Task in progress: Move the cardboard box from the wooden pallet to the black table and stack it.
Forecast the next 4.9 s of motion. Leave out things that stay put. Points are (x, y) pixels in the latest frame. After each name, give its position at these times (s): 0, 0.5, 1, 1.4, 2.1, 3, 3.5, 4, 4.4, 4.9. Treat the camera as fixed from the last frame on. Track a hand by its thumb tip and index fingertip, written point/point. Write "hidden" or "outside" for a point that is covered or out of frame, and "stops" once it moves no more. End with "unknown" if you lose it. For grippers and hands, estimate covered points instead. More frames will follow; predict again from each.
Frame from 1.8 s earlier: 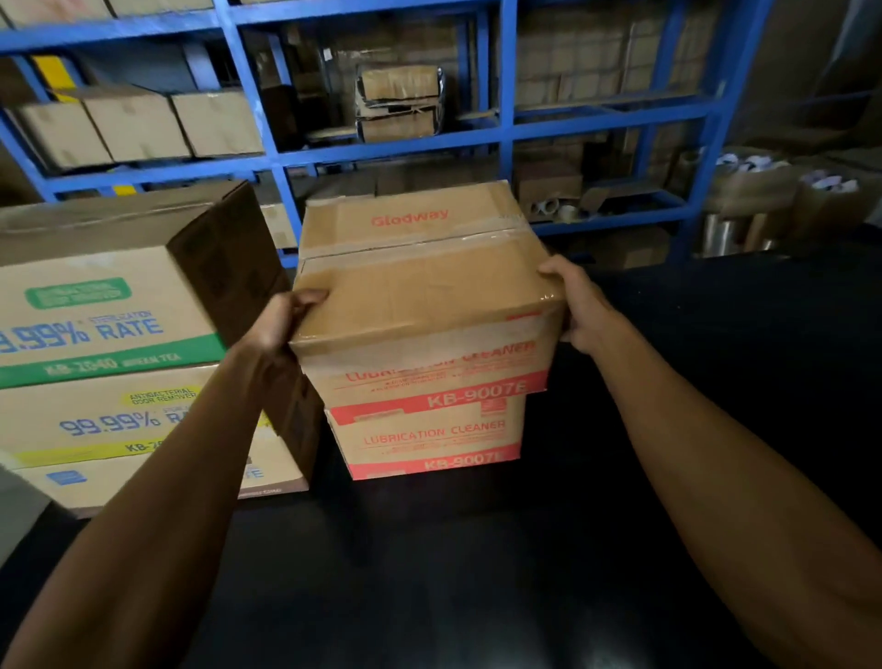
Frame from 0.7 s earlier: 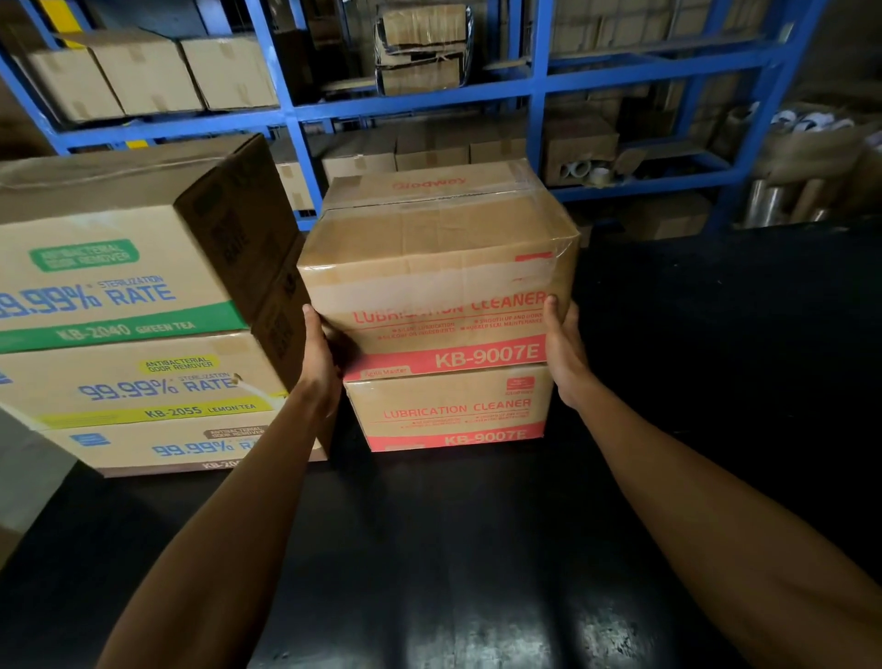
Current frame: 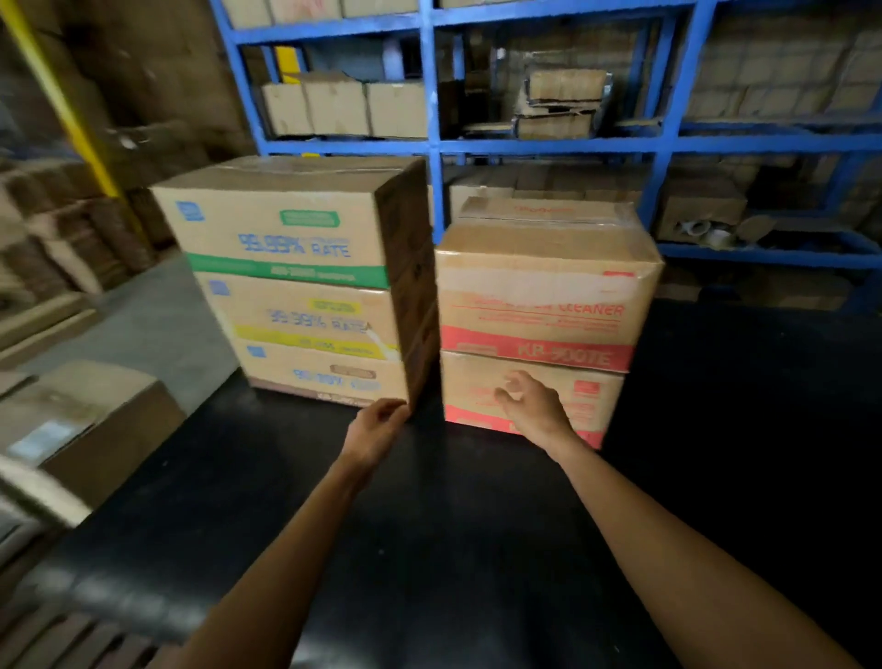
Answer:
left hand: (407, 408)/(407, 405) (28, 609)/(37, 594) outside outside outside outside outside outside outside outside
right hand: (493, 392)/(502, 379) (156, 532)/(169, 514) outside outside outside outside outside outside outside outside

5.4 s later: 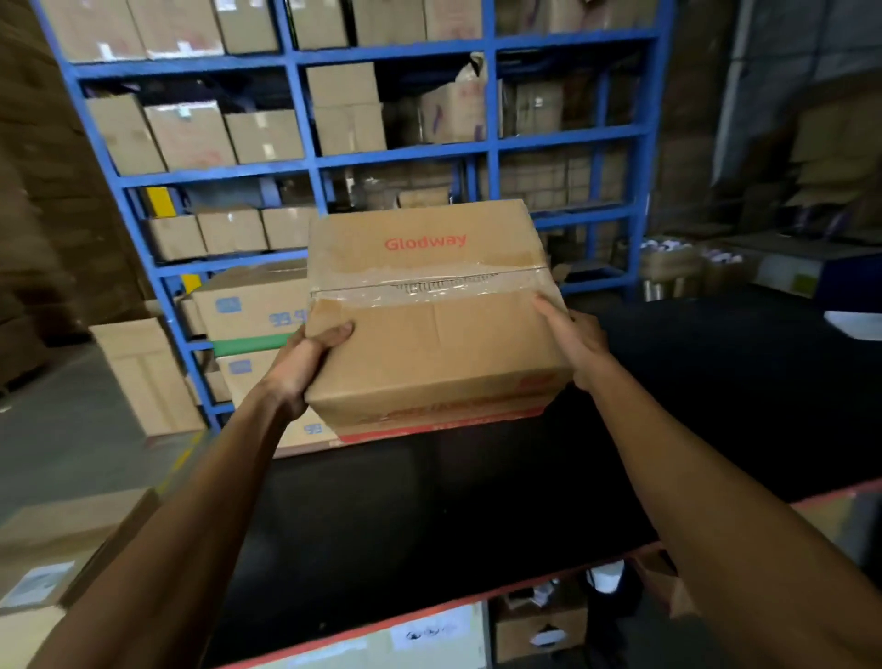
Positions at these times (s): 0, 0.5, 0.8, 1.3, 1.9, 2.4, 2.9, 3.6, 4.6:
red-striped Glodway cardboard box with torn seam: (433, 320) (486, 229) (485, 218) (483, 238) (475, 240) stops
left hand: (351, 328)/(352, 327) (428, 218)/(434, 223) (430, 202)/(435, 205) (432, 199)/(437, 208) (448, 275)/(432, 272) (446, 276)/(427, 275) (422, 331)/(407, 324) (113, 573)/(112, 567) outside
right hand: (533, 291)/(539, 310) (569, 208)/(560, 217) (559, 193)/(544, 205) (542, 194)/(526, 210) (529, 251)/(532, 253) (528, 255)/(534, 255) (491, 318)/(503, 305) (195, 514)/(196, 511) (52, 529)/(114, 527)

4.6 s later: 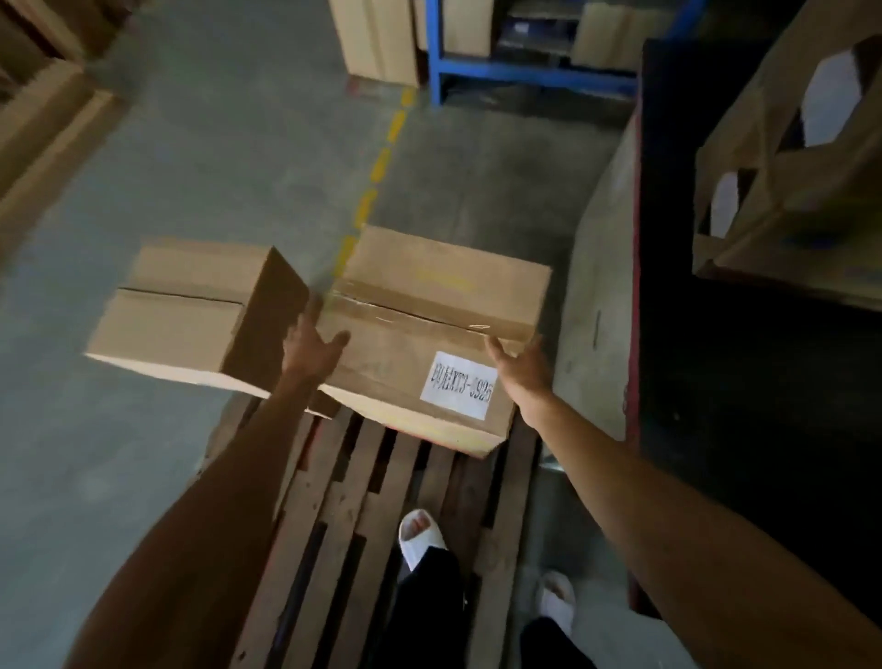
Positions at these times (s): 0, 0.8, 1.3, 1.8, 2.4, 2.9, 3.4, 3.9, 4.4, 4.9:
yellow-striped cardboard box with white label: (434, 331) (436, 310) (630, 323) outside outside outside outside outside outside outside
left hand: (353, 337)/(317, 311) (360, 336)/(353, 333) (614, 471)/(584, 433) outside outside outside outside outside outside outside/(857, 631)
right hand: (481, 331)/(529, 335) (529, 340)/(533, 345) outside/(873, 396) outside outside outside outside outside outside outside

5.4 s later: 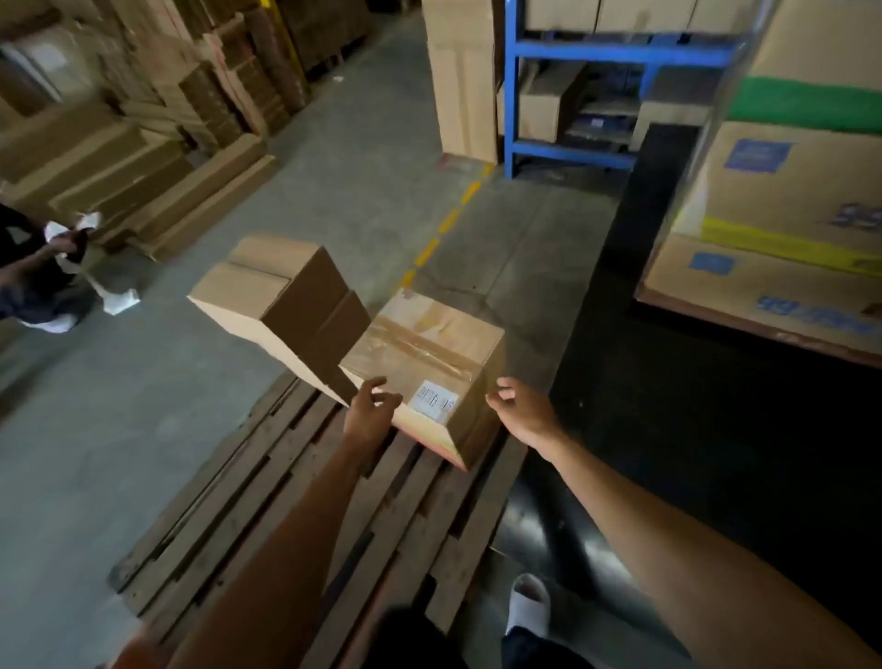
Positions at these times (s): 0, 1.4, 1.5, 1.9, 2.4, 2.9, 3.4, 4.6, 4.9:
yellow-striped cardboard box with worn taped top: (425, 368) (411, 286) (408, 269) (452, 239) (605, 369) hidden hidden hidden hidden
left hand: (398, 401)/(392, 390) (357, 295)/(363, 298) (351, 285)/(358, 286) (358, 267)/(368, 265) (411, 358)/(422, 332) outside unknown
right hand: (484, 396)/(495, 385) (464, 306)/(477, 314) (473, 285)/(482, 297) (547, 264)/(564, 258) outside/(876, 458) unknown

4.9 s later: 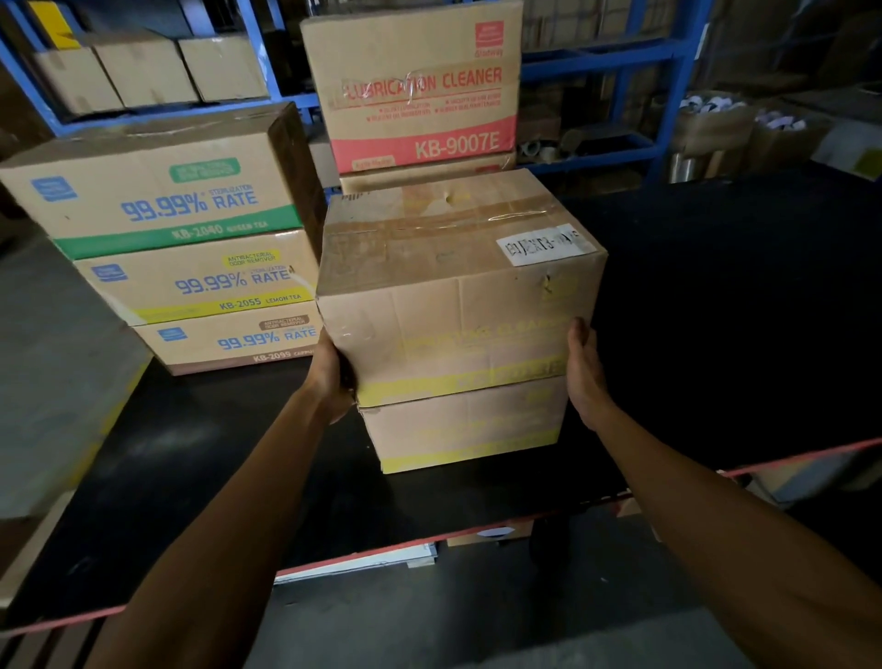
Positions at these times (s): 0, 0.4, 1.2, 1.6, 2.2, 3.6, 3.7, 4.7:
yellow-striped cardboard box with worn taped top: (458, 290) (449, 293) (456, 336) stops
red-striped Glodway cardboard box: (57, 561) (57, 561) (57, 561) (57, 561) (57, 561) outside outside outside
left hand: (335, 317)/(374, 327) (324, 348)/(359, 360) outside outside (5, 546)/(1, 548) outside outside outside
right hand: (576, 319)/(575, 319) (536, 374)/(567, 379) (80, 516)/(100, 502) outside (89, 524)/(122, 512) outside outside outside

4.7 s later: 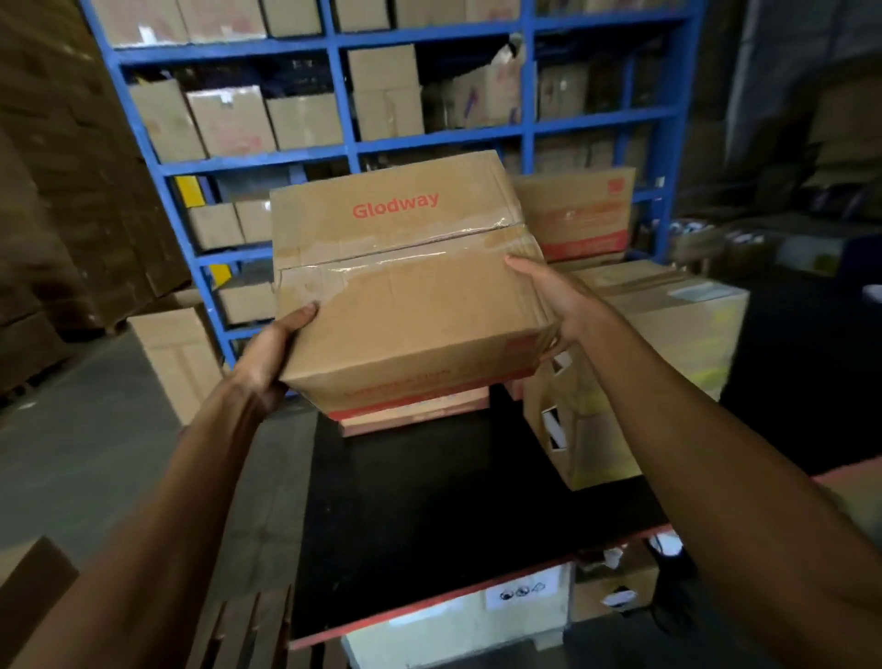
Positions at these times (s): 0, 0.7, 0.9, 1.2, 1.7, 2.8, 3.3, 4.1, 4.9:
red-striped Glodway cardboard box: (409, 287) (667, 206) (687, 214) (672, 244) (647, 245) (562, 250) (562, 250) hidden hidden
left hand: (318, 305)/(333, 316) (585, 191)/(591, 207) (609, 193)/(613, 208) (599, 183)/(601, 209) (622, 288)/(600, 293) (559, 391)/(538, 378) (293, 551)/(272, 541) outside outside
right hand: (502, 261)/(503, 285) (795, 156)/(769, 194) (824, 156)/(795, 191) (787, 174)/(750, 205) (737, 273)/(731, 268) (625, 367)/(622, 355) (367, 497)/(367, 480) (14, 589)/(28, 570) outside

